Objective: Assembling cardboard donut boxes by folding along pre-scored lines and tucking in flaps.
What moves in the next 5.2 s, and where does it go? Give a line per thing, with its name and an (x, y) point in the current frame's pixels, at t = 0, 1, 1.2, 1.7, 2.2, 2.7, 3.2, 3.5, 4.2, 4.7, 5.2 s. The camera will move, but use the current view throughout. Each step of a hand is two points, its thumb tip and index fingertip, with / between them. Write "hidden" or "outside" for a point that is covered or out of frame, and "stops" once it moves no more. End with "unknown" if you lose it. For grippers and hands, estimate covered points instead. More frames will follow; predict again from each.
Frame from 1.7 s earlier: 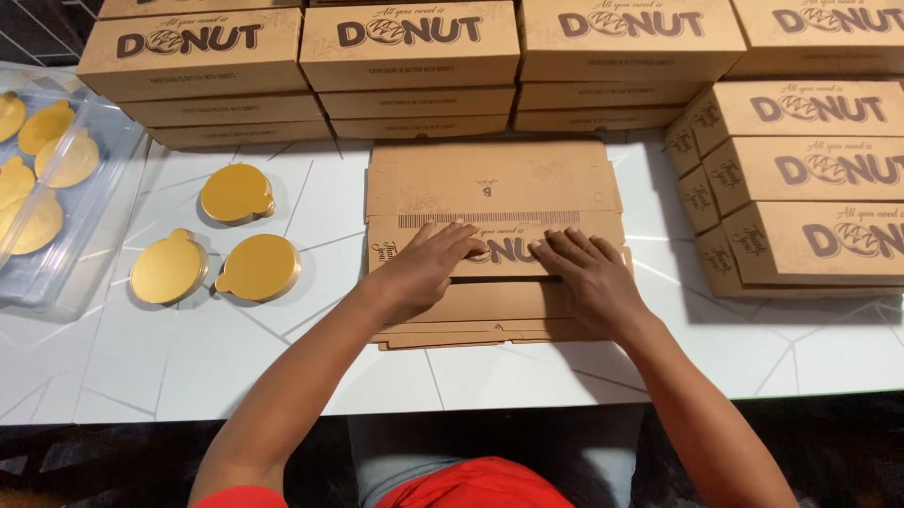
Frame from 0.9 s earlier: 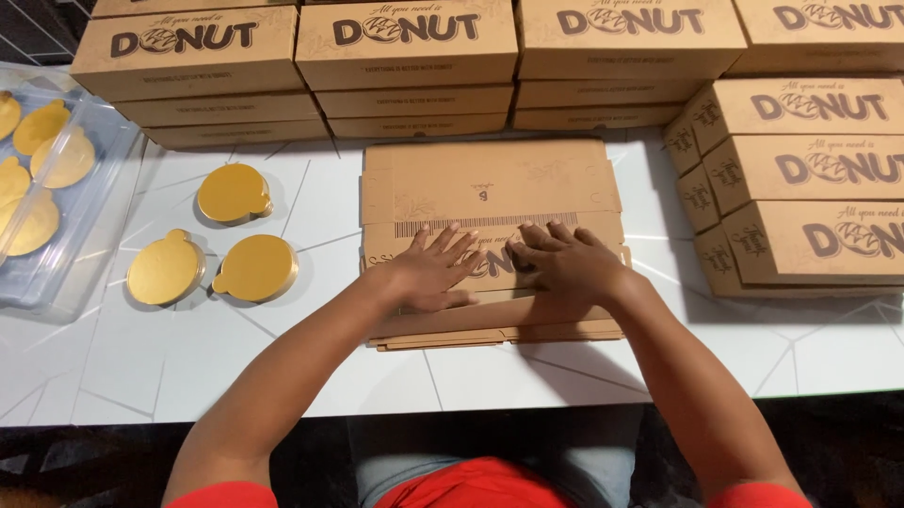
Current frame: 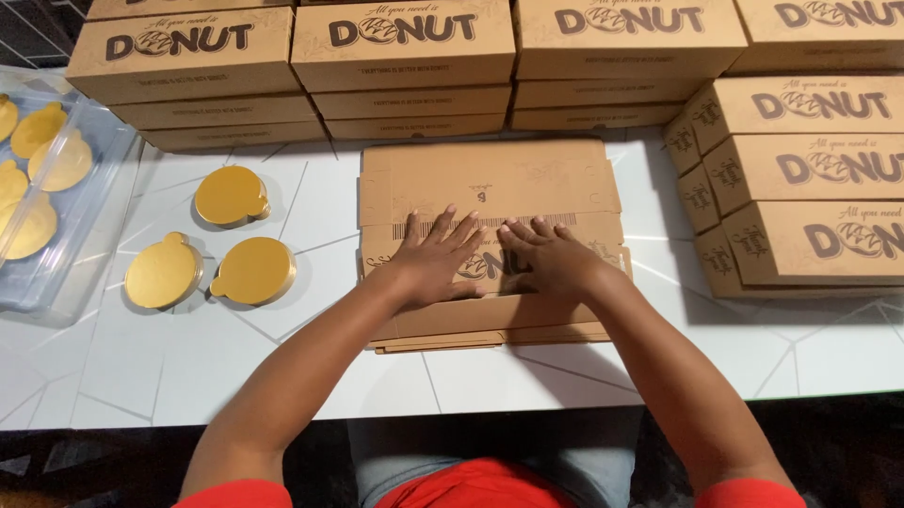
flat brown cardboard donut box blank: (492, 282) (491, 280) (492, 277) (493, 277) (491, 279) (484, 296) (474, 279) (486, 270) (483, 265) stops
left hand: (481, 291)/(476, 236) (422, 298)/(415, 239) (457, 300)/(456, 239) (441, 304)/(442, 238) (388, 289)/(407, 254) (348, 292)/(360, 280) (380, 362)/(362, 311) (410, 378)/(417, 330) (421, 385)/(411, 339) (404, 378)/(404, 335) (414, 376)/(408, 338)
right hand: (511, 287)/(507, 232) (559, 284)/(553, 233) (516, 287)/(513, 237) (541, 293)/(540, 241) (582, 324)/(582, 262) (567, 341)/(548, 323) (579, 204)/(556, 206) (572, 193)/(568, 170) (537, 390)/(538, 322) (566, 383)/(562, 340) (600, 331)/(580, 319)

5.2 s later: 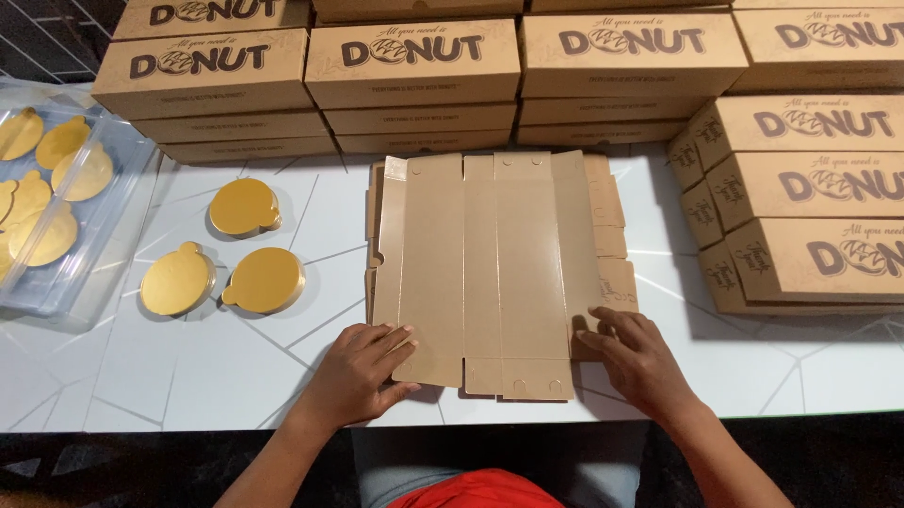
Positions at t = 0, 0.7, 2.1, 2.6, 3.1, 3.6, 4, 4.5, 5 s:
flat brown cardboard donut box blank: (486, 277) (488, 279) (479, 303) stops
left hand: (420, 385)/(413, 347) (392, 234)/(377, 242) (465, 272)/(455, 220) stops
right hand: (605, 343)/(585, 331) (586, 365)/(584, 332) (537, 223)/(539, 204) (531, 239)/(545, 207) (536, 250)/(541, 216) (524, 253)/(529, 219) (550, 263)/(569, 219) (558, 258)/(602, 220) (567, 245)/(600, 210)

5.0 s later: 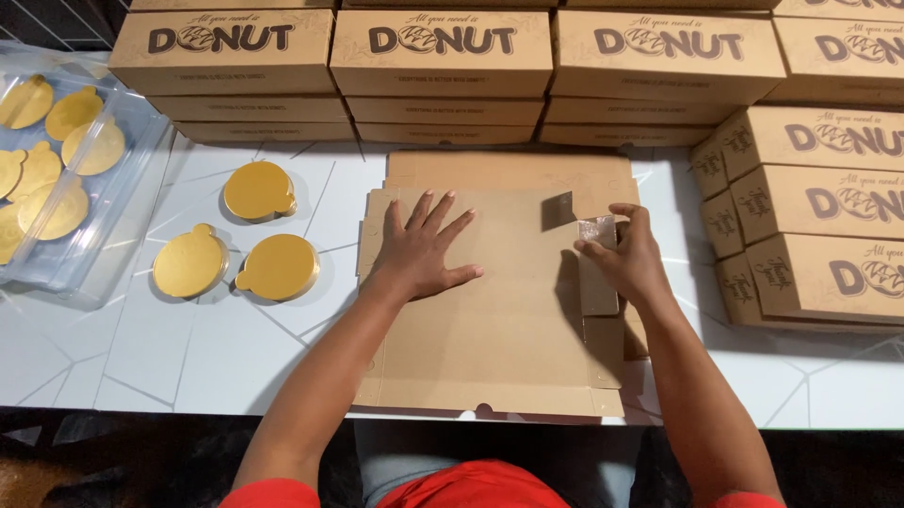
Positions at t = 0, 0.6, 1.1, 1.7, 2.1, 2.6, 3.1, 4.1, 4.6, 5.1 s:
flat brown cardboard donut box blank: (489, 299) (489, 299) (488, 297) (490, 296) (490, 298) (491, 299) (488, 297) (490, 288) stops
left hand: (483, 269)/(471, 216) (491, 263)/(474, 215) (560, 235)/(577, 216) (556, 247)/(548, 229) (554, 246)/(548, 231) (555, 247)/(546, 236) (559, 297)/(548, 234) (560, 269)/(553, 221) (563, 260)/(553, 215) (564, 269)/(554, 213)
right hand: (584, 248)/(619, 213) (558, 273)/(556, 250) (578, 259)/(557, 250) (598, 259)/(566, 244) (610, 232)/(565, 239) (566, 288)/(563, 249) (559, 291)/(568, 227) (570, 250)/(569, 216) (573, 275)/(571, 227) (579, 309)/(596, 256)

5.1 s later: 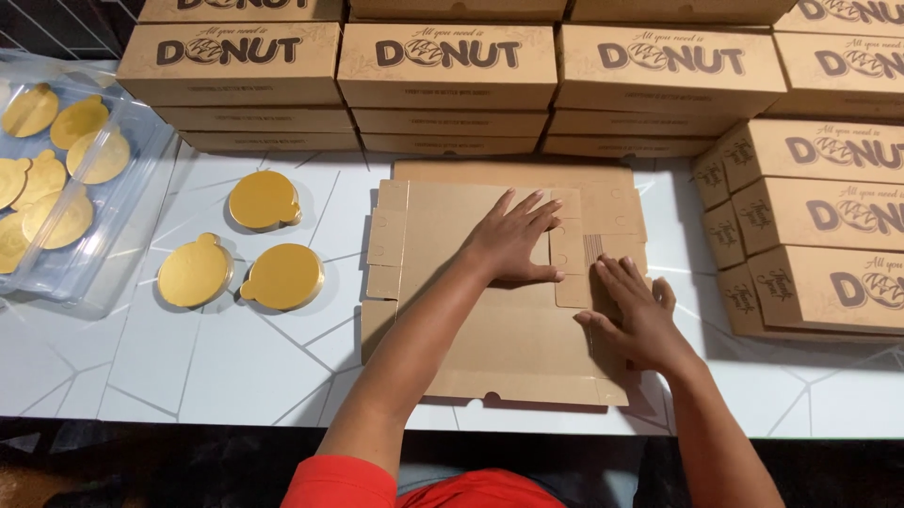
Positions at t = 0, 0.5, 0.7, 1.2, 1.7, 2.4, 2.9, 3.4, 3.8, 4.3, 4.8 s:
left hand: (566, 276)/(556, 220) (568, 277)/(558, 219) (567, 277)/(558, 220) (567, 277)/(558, 221) (568, 276)/(558, 221) (569, 275)/(557, 224) (568, 262)/(556, 211) (565, 260)/(557, 214) (568, 263)/(565, 235) (572, 300)/(566, 235) (569, 313)/(581, 247)
right hand: (581, 316)/(598, 263) (578, 242)/(575, 210) (574, 236)/(570, 205) (575, 251)/(574, 218) (575, 274)/(573, 238) (573, 285)/(571, 252) (580, 258)/(574, 231) (594, 308)/(622, 276) (572, 332)/(582, 306) (582, 332)/(581, 288) (586, 345)/(583, 296)

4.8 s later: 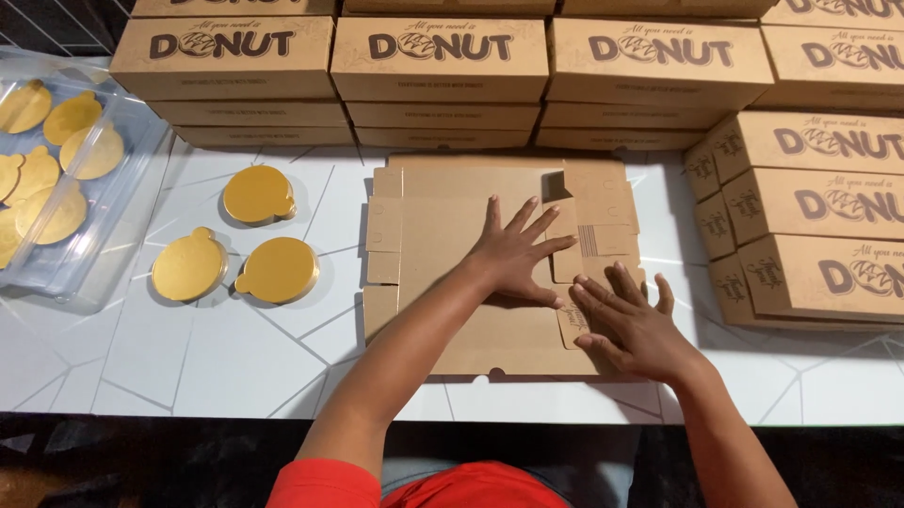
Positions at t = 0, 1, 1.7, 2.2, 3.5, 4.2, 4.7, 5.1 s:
left hand: (562, 307)/(574, 242) (445, 199)/(434, 173) (402, 209)/(413, 178) (408, 207)/(420, 188) (410, 205)/(419, 189) (411, 205)/(417, 185) (399, 226)/(360, 186) (418, 239)/(402, 198)
right hand: (579, 340)/(576, 291) (583, 299)/(577, 264) (511, 267)/(492, 223) stops

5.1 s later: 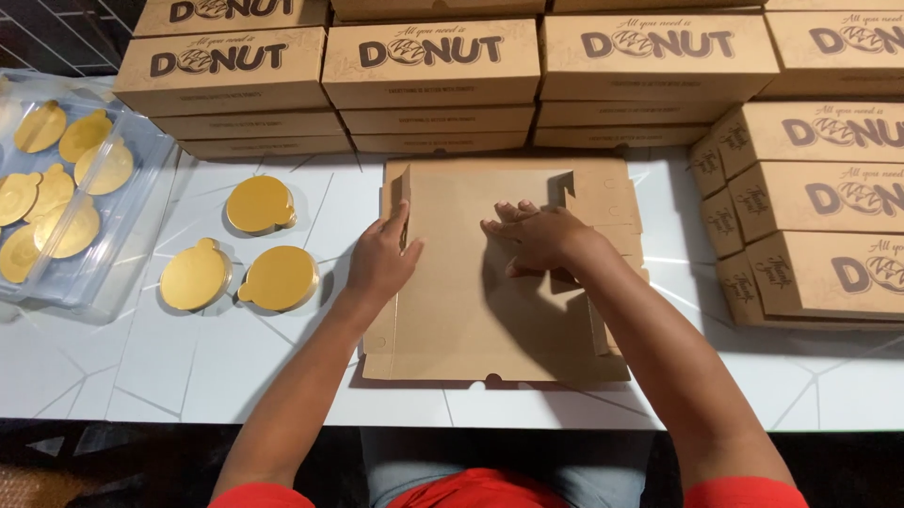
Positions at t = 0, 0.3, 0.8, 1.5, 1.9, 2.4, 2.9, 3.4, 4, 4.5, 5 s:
left hand: (418, 245)/(401, 205) (446, 258)/(414, 219) (427, 251)/(414, 227) (422, 234)/(415, 214) (424, 251)/(420, 230) (423, 246)/(422, 226) (424, 258)/(422, 236) (411, 280)/(411, 249) (434, 299)/(418, 266) (435, 301)/(416, 268) (440, 297)/(417, 261)

